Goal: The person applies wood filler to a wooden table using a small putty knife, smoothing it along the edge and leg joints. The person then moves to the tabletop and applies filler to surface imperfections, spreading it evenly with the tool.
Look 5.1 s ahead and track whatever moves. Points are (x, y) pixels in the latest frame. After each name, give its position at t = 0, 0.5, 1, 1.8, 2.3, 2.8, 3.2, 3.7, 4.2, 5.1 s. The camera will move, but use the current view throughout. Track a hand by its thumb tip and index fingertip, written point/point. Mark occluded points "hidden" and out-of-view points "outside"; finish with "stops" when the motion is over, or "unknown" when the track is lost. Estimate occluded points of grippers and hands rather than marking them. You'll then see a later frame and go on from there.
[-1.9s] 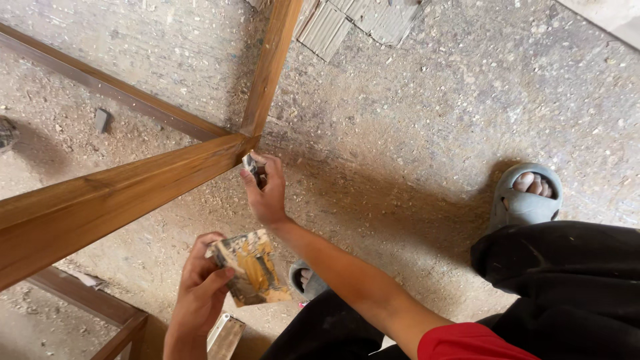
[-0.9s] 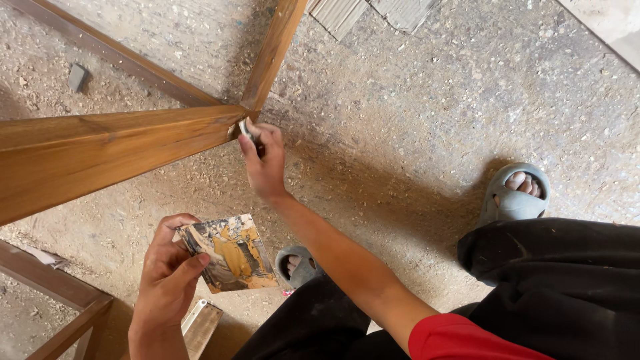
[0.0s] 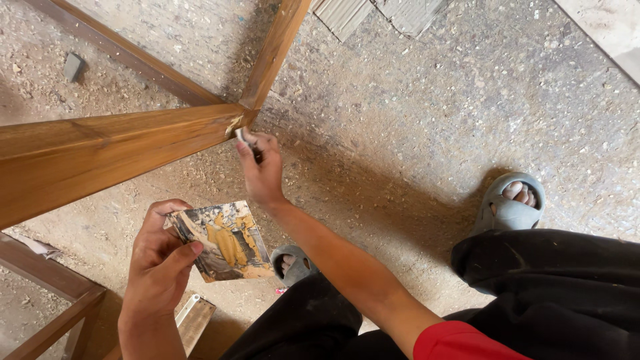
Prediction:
small metal putty scraper: (246, 141) (243, 140) (239, 144) (240, 132) (242, 131) (249, 138) (242, 156) (242, 134) (249, 128) (259, 112)
left hand: (199, 246)/(187, 209) (203, 245)/(190, 207) (200, 243)/(187, 207) (196, 243)/(182, 208) (197, 241)/(184, 208) (198, 239)/(186, 205) (200, 241)/(186, 205) (188, 247)/(172, 211) (189, 243)/(172, 208) (187, 250)/(168, 212)
right hand: (238, 144)/(237, 136) (237, 144)/(234, 139) (231, 147)/(229, 139) (234, 136)/(233, 129) (236, 135)/(234, 128) (239, 142)/(236, 136) (229, 158)/(233, 148) (235, 153)/(232, 135) (242, 144)/(236, 130) (254, 123)/(244, 112)

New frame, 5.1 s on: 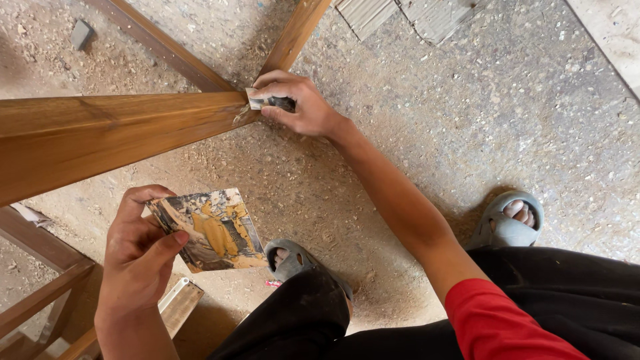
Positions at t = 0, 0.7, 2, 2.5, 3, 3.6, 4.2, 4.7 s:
small metal putty scraper: (268, 101) (291, 96) (275, 86) (282, 82) (296, 101) (294, 124) (278, 90) (275, 96)
square plate smeared with wood filler: (209, 230) (211, 229) (211, 230) (210, 231) (208, 230) (214, 226) (234, 228) (235, 226)
left hand: (183, 235)/(167, 195) (184, 234)/(170, 193) (185, 235)/(170, 192) (184, 236)/(168, 198) (183, 236)/(167, 195) (189, 231)/(177, 191) (208, 231)/(200, 193) (212, 228)/(203, 190)
right hand: (262, 112)/(252, 99) (272, 106)/(275, 75) (248, 117)/(267, 59) (251, 116)/(273, 55) (281, 105)/(292, 94) (302, 108)/(289, 113) (288, 105)/(265, 90) (282, 101)/(265, 105)

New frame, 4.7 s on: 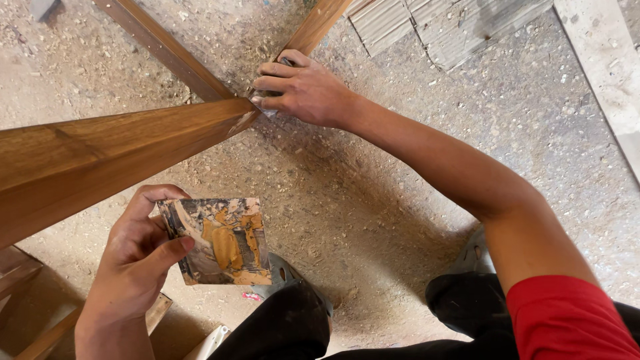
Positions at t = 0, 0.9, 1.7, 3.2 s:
small metal putty scraper: (268, 98) (267, 94) (261, 72) (279, 101)
square plate smeared with wood filler: (217, 241) (212, 249) (215, 248) (200, 270)
left hand: (191, 242)/(184, 199) (185, 251)/(178, 207) (187, 252)/(179, 208) (173, 266)/(171, 227)
right hand: (275, 104)/(256, 106) (278, 106)/(263, 98) (266, 95)/(257, 99) (283, 96)/(275, 59)

